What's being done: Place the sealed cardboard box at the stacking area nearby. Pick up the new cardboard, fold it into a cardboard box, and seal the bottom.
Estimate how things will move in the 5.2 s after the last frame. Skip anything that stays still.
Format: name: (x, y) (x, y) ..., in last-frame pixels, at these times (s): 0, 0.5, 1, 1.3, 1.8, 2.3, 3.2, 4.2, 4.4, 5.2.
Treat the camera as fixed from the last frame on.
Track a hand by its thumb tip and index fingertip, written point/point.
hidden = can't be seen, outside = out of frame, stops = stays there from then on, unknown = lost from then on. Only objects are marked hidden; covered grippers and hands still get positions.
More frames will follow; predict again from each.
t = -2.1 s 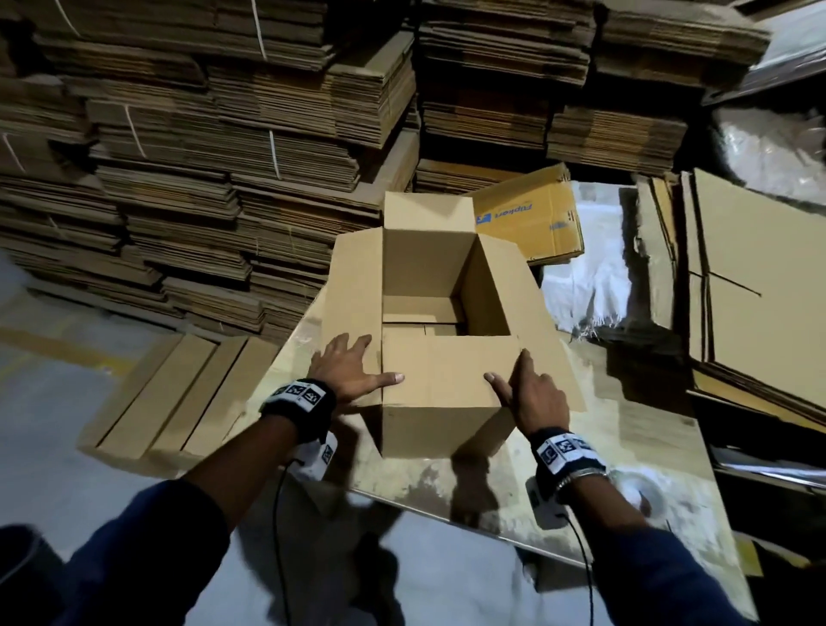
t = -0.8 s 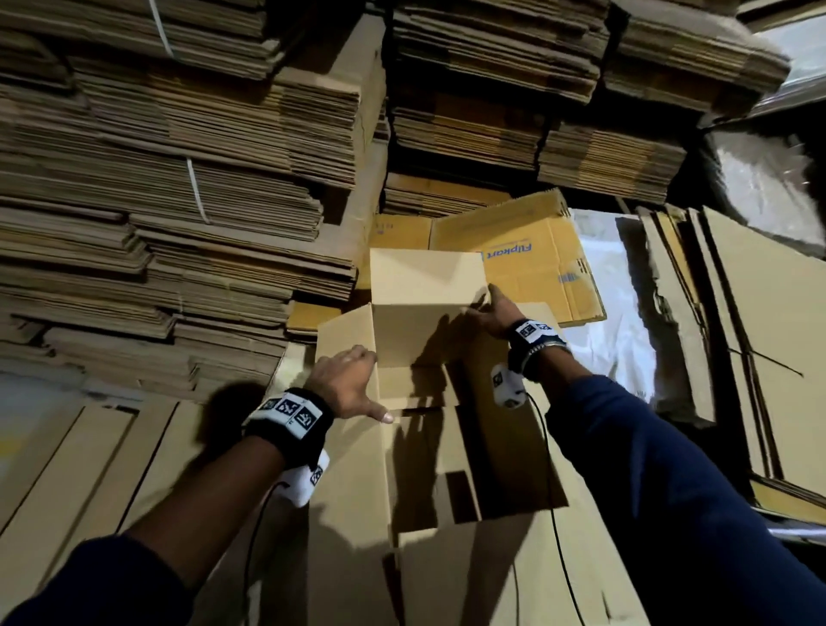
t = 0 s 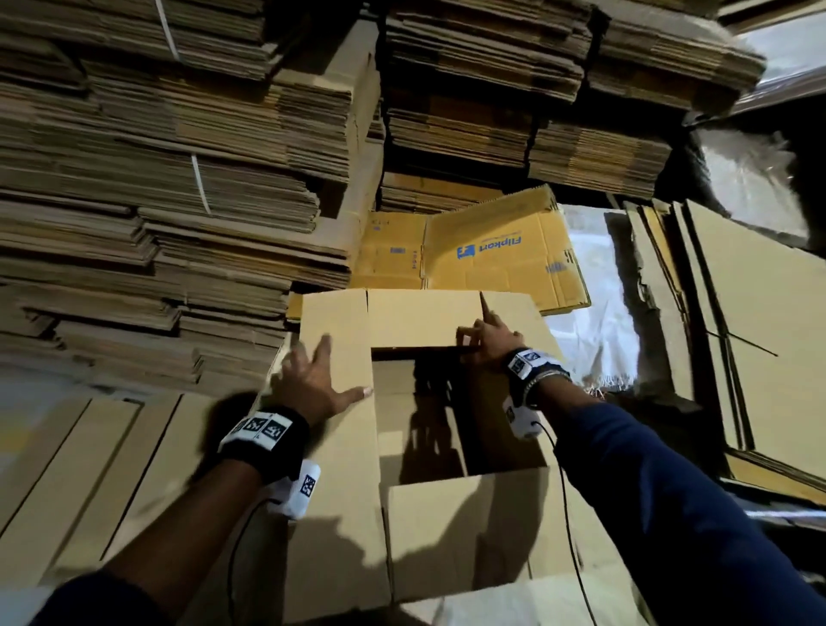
brown cardboard box: (432, 439) (448, 425) (453, 413) (449, 418) (426, 413) (381, 415) (104, 391) (19, 455) (39, 448) (39, 448)
left hand: (368, 389)/(324, 334) (450, 443)/(397, 350) (498, 527)/(447, 459) (485, 517)/(451, 463) (458, 523)/(361, 484) (359, 528)/(284, 474) outside outside (11, 474)/(31, 434) (486, 594)/(491, 536)
right hand: (463, 358)/(462, 337) (508, 366)/(513, 340) (608, 501)/(630, 485) (645, 474)/(629, 510) (511, 542)/(537, 493) (412, 559)/(452, 518) outside/(11, 454) outside/(20, 437) (37, 459)/(81, 432) (532, 572)/(546, 547)

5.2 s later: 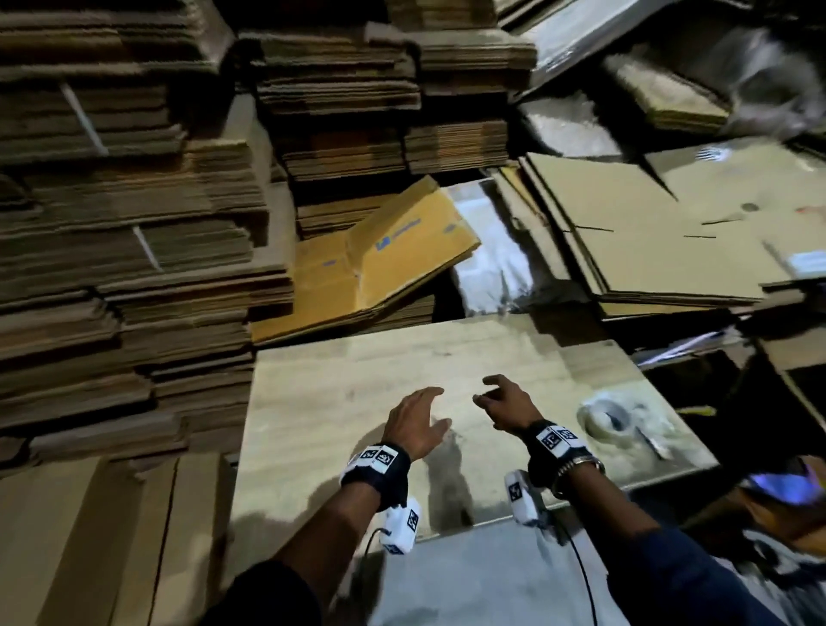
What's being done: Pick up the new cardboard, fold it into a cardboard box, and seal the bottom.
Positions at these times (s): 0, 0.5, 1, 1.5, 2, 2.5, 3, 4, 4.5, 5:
brown cardboard box: (639, 230) (639, 230) (639, 230) (639, 230) (649, 218) (633, 229) (511, 198) (411, 286) (393, 317) (401, 365)
left hand: (447, 419)/(440, 389) (522, 351)/(521, 333) (586, 311)/(591, 292) (610, 292)/(602, 270) (613, 285)/(596, 271) (584, 216)/(577, 226) (494, 195)/(493, 184) (413, 257)/(400, 230) (319, 285)/(315, 273) (297, 349)/(299, 341)
right hand: (473, 398)/(481, 385) (554, 349)/(562, 342) (614, 302)/(619, 300) (641, 295)/(636, 263) (649, 258)/(651, 250) (633, 249)/(643, 257) (526, 208)/(550, 172) (449, 199)/(446, 184) (485, 242)/(495, 236) (513, 352)/(516, 348)

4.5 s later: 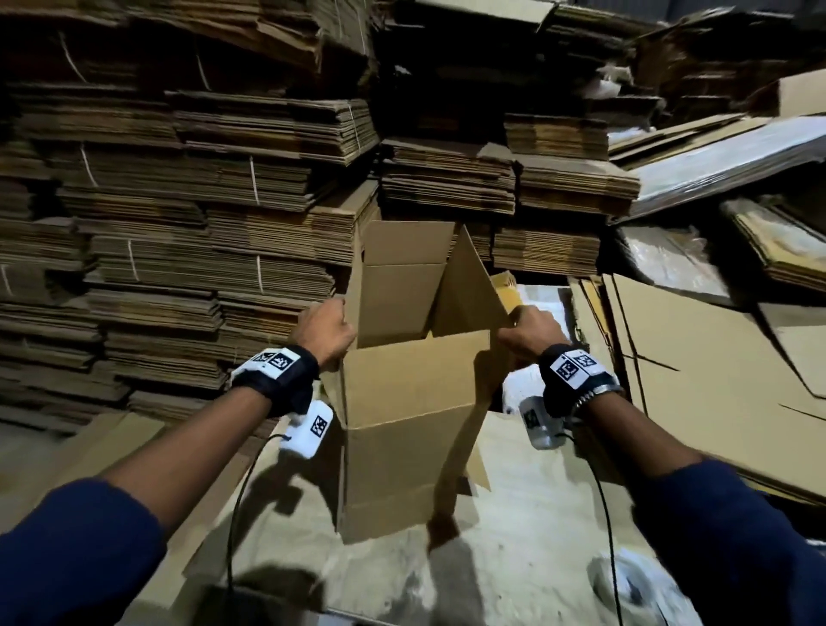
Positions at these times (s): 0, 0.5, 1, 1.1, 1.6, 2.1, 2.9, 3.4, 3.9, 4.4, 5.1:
brown cardboard box: (413, 381) (402, 427) (387, 448) (389, 448) (383, 449) (375, 451) (383, 453) (392, 450) (390, 461) (381, 459) (406, 453)
left hand: (342, 329)/(345, 320) (311, 375)/(317, 370) (281, 427)/(286, 411) (276, 428)/(277, 415) (271, 448)/(287, 419) (281, 496)/(310, 454) (319, 472)/(339, 422) (349, 387)/(343, 387) (346, 394)/(335, 380) (309, 375)/(293, 391) (363, 473)/(371, 440)
right hand: (498, 336)/(511, 333) (487, 443)/(494, 442) (469, 484)/(482, 486) (488, 493)/(507, 484) (417, 549)/(451, 479) (408, 495)/(448, 551) (412, 492)/(439, 459) (429, 375)/(447, 360) (432, 313)/(440, 334) (428, 381)/(434, 373) (465, 468)/(503, 450)

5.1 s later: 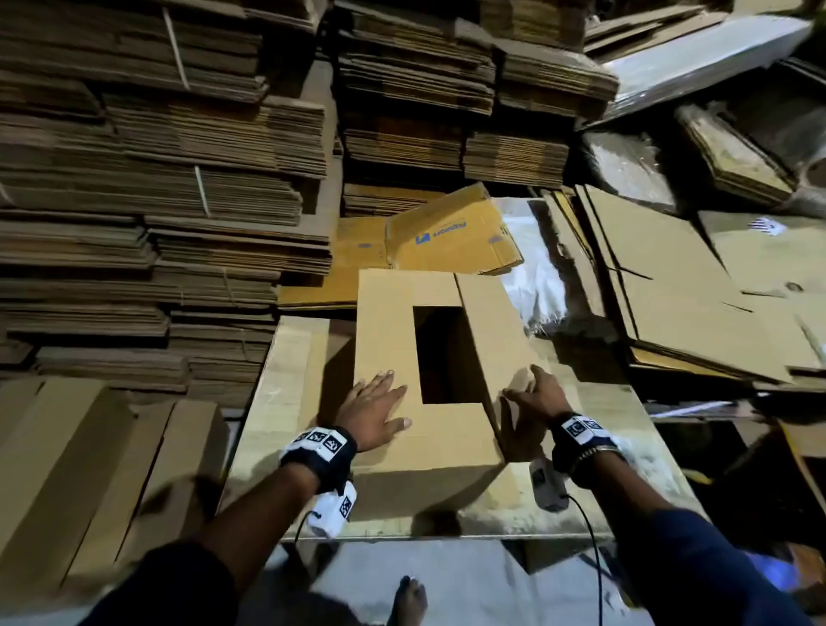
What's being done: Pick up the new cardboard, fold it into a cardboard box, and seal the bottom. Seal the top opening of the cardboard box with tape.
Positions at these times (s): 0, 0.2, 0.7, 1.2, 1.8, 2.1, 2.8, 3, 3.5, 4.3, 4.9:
roll of clear tape: (618, 460) (618, 460) (618, 460) (618, 460) (618, 460) (618, 460) (608, 446) (585, 404) (509, 322) (438, 344) (416, 319)
left hand: (409, 416)/(405, 380) (408, 420)/(406, 387) (400, 420)/(400, 393) (407, 419)/(405, 397) (606, 437)/(601, 424) (626, 478)/(625, 466) (614, 464)/(616, 443) (599, 410)/(591, 392) (515, 322)/(504, 325) (447, 342)/(438, 337) (439, 298)/(416, 305)
right hand: (505, 395)/(533, 372) (526, 383)/(550, 371) (456, 389)/(464, 375) (438, 422)/(470, 391) (589, 445)/(594, 428) (644, 479)/(662, 476) (638, 462)/(633, 462) (614, 405)/(611, 407) (544, 316)/(546, 315) (437, 317)/(442, 314) (418, 294)/(423, 285)

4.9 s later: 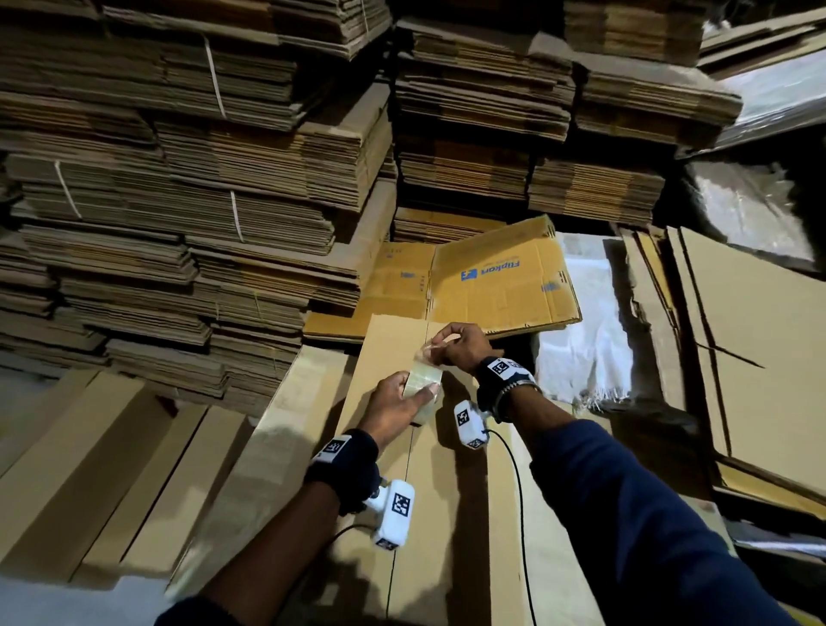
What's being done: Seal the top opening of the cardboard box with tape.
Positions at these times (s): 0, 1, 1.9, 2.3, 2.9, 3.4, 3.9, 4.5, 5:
roll of clear tape: (422, 390) (421, 371) (420, 371) (420, 389) (421, 411) (419, 433) (415, 462) (403, 513) (405, 587)
left hand: (440, 381)/(421, 376) (435, 349)/(431, 361) (433, 351)/(432, 365) (432, 378)/(428, 386) (435, 402)/(433, 411) (431, 424)/(420, 430) (418, 449)/(422, 466) (407, 498)/(414, 513) (410, 570)/(414, 594)
right hand: (429, 360)/(437, 350) (427, 318)/(431, 316) (416, 319)/(430, 338) (416, 328)/(431, 335) (413, 356)/(416, 331) (409, 379)/(407, 348) (406, 406)/(405, 373) (397, 431)/(399, 394) (383, 450)/(393, 408)

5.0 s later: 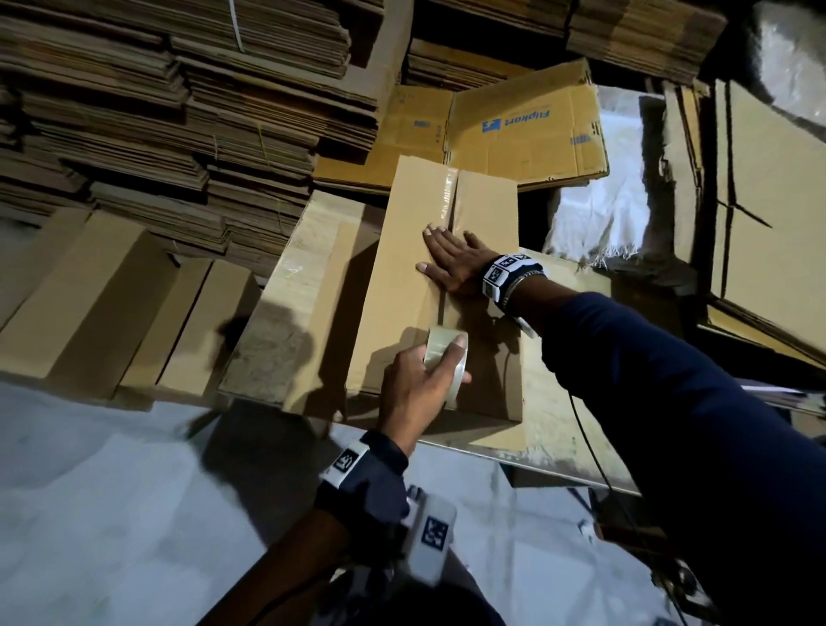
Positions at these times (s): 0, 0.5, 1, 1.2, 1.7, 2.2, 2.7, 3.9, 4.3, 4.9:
roll of clear tape: (445, 364) (448, 371) (441, 430) (439, 446) (432, 428) (437, 415) (426, 424) (402, 433) (402, 433) (417, 431)
small cutter knife: hidden hidden hidden hidden hidden (671, 477) (671, 477) (680, 453) (667, 444) (547, 364)
left hand: (461, 338)/(459, 360) (469, 348)/(467, 373) (470, 400)/(451, 423) (464, 417)/(454, 444) (442, 391)/(446, 414) (454, 401)/(451, 392) (438, 403)/(436, 417) (574, 492)/(579, 458) (585, 483)/(582, 449) (492, 416)/(498, 416)
right hand: (420, 265)/(426, 232) (424, 296)/(434, 262) (423, 301)/(433, 265) (422, 304)/(433, 267) (424, 340)/(440, 301) (426, 374)/(435, 322) (424, 382)/(434, 325) (665, 469)/(670, 464) (650, 454)/(656, 462) (504, 377)/(517, 356)

